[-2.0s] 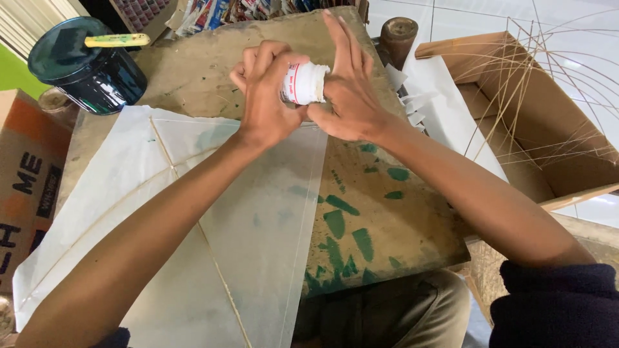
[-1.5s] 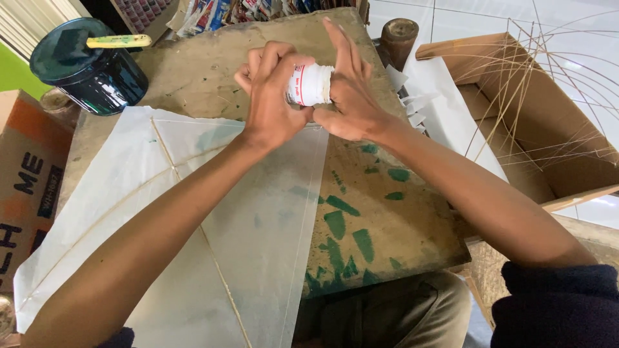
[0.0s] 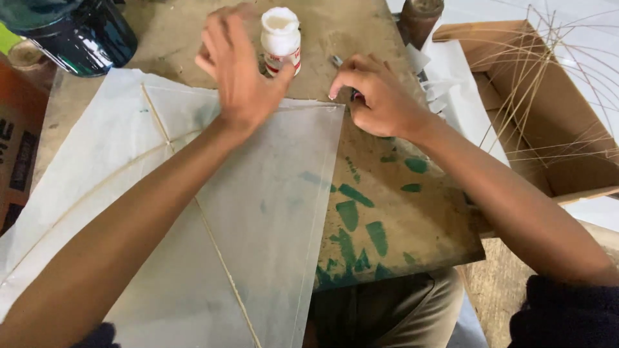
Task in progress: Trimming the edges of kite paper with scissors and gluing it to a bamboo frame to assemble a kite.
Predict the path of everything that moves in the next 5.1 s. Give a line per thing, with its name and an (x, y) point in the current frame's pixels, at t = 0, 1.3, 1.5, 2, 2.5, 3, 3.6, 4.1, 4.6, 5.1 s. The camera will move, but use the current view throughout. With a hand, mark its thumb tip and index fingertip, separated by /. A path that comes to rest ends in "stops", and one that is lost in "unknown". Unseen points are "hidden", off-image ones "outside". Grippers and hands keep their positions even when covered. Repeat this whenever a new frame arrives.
left hand: (289, 66)/(250, 24) (335, 149)/(317, 112) (338, 154)/(319, 110) (335, 154)/(310, 114) (336, 153)/(308, 110) (334, 155)/(313, 113) (334, 154)/(309, 119) (334, 154)/(311, 115) (334, 155)/(309, 116) (335, 155)/(305, 110)
right hand: (364, 102)/(332, 99) (333, 103)/(331, 91) (334, 102)/(333, 92) (355, 99)/(325, 105) (353, 101)/(322, 106) (353, 106)/(327, 110) (350, 105)/(320, 101) (348, 109)/(317, 108) (366, 106)/(334, 107) (347, 109)/(313, 106)

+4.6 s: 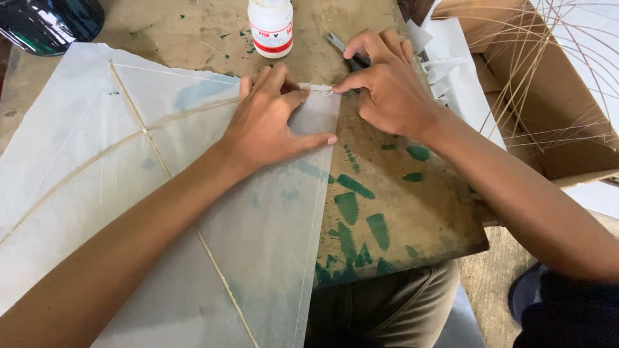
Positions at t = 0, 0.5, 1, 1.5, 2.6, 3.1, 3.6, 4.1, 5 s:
left hand: (334, 142)/(306, 98) (335, 142)/(302, 91) (337, 144)/(300, 97) (286, 87)/(301, 83) (307, 81)/(310, 80) (308, 76)/(306, 80) (298, 78)/(305, 85) (296, 76)/(305, 83) (286, 81)/(303, 86)
right hand: (368, 87)/(333, 89) (348, 91)/(311, 87) (351, 85)/(315, 90) (345, 86)/(335, 66) (341, 75)/(330, 37) (344, 73)/(332, 35) (345, 74)/(333, 36) (342, 78)/(333, 32) (351, 77)/(341, 26)

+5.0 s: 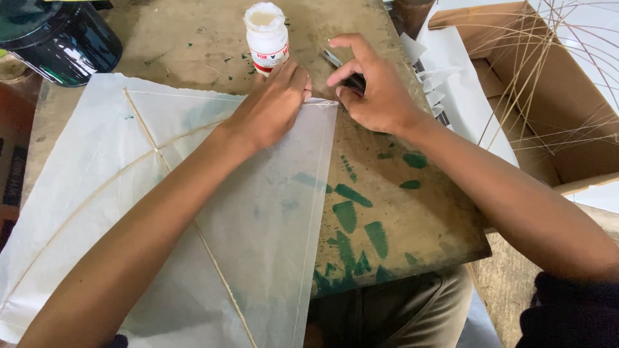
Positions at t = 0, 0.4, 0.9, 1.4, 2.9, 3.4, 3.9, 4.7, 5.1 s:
left hand: (284, 96)/(300, 101) (302, 90)/(302, 94) (298, 87)/(301, 87) (310, 98)/(319, 97) (307, 107)/(317, 108) (306, 111)/(310, 117) (309, 116)/(315, 117) (292, 113)/(299, 110) (298, 113)/(306, 111)
right hand: (343, 90)/(330, 43) (329, 87)/(320, 48) (330, 88)/(321, 49) (339, 93)/(323, 49) (344, 99)/(317, 59) (347, 112)/(320, 70) (361, 120)/(323, 74) (355, 113)/(323, 67) (345, 112)/(320, 68)

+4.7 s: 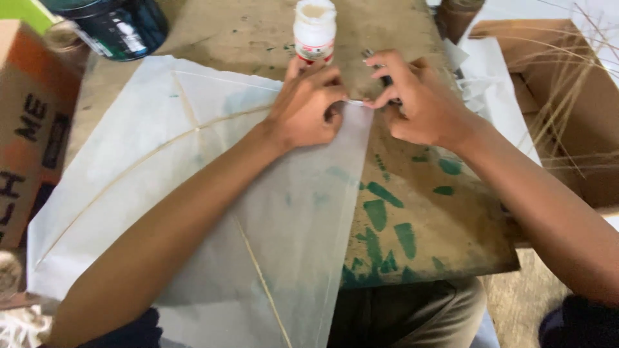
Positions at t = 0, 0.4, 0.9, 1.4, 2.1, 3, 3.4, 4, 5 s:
white glue jar with red label: (314, 34) (314, 34) (314, 34) (314, 34) (314, 34) (314, 34) (314, 34) (318, 23) outside
white paper kite with bamboo frame: (223, 189) (223, 189) (223, 189) (223, 189) (225, 190) (219, 200) (210, 197) (219, 191) (219, 192)
left hand: (331, 108)/(338, 106) (336, 108)/(345, 107) (339, 112)/(355, 113) (338, 113)/(360, 111) (330, 105)/(348, 90) (281, 122)/(283, 124) (306, 155)/(308, 162) (295, 49)/(305, 51) (266, 95)/(275, 84)
right hand: (395, 114)/(370, 66) (386, 112)/(366, 66) (391, 111)/(369, 65) (399, 115)/(372, 68) (397, 103)/(377, 63) (370, 108)/(370, 65) (381, 100)/(386, 58) (314, 54)/outside (403, 82)/(405, 49)

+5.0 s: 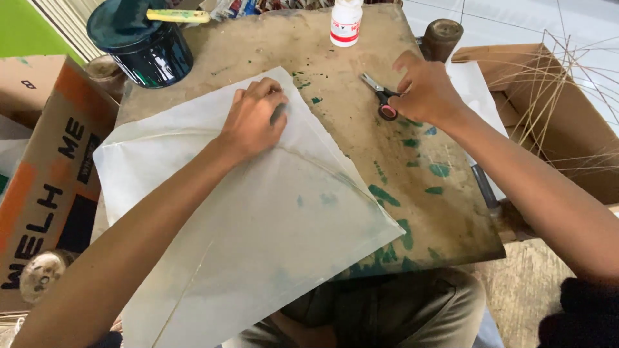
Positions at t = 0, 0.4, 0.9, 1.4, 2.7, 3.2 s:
white paper kite with bamboo frame: (237, 198) (237, 196) (261, 211) (265, 218) (244, 227) (254, 209)
scissors with black and red handles: (382, 96) (382, 96) (389, 101) (396, 105) (408, 117) (413, 105)
left hand: (278, 113)/(285, 104) (271, 116)/(268, 119) (300, 132)/(308, 130) (320, 144)/(329, 145) (318, 171)/(331, 165) (353, 120)/(360, 120)
right hand: (394, 100)/(395, 73) (412, 108)/(403, 74) (385, 115)/(402, 82) (397, 114)/(409, 91) (408, 138)/(396, 108) (407, 132)/(396, 96)

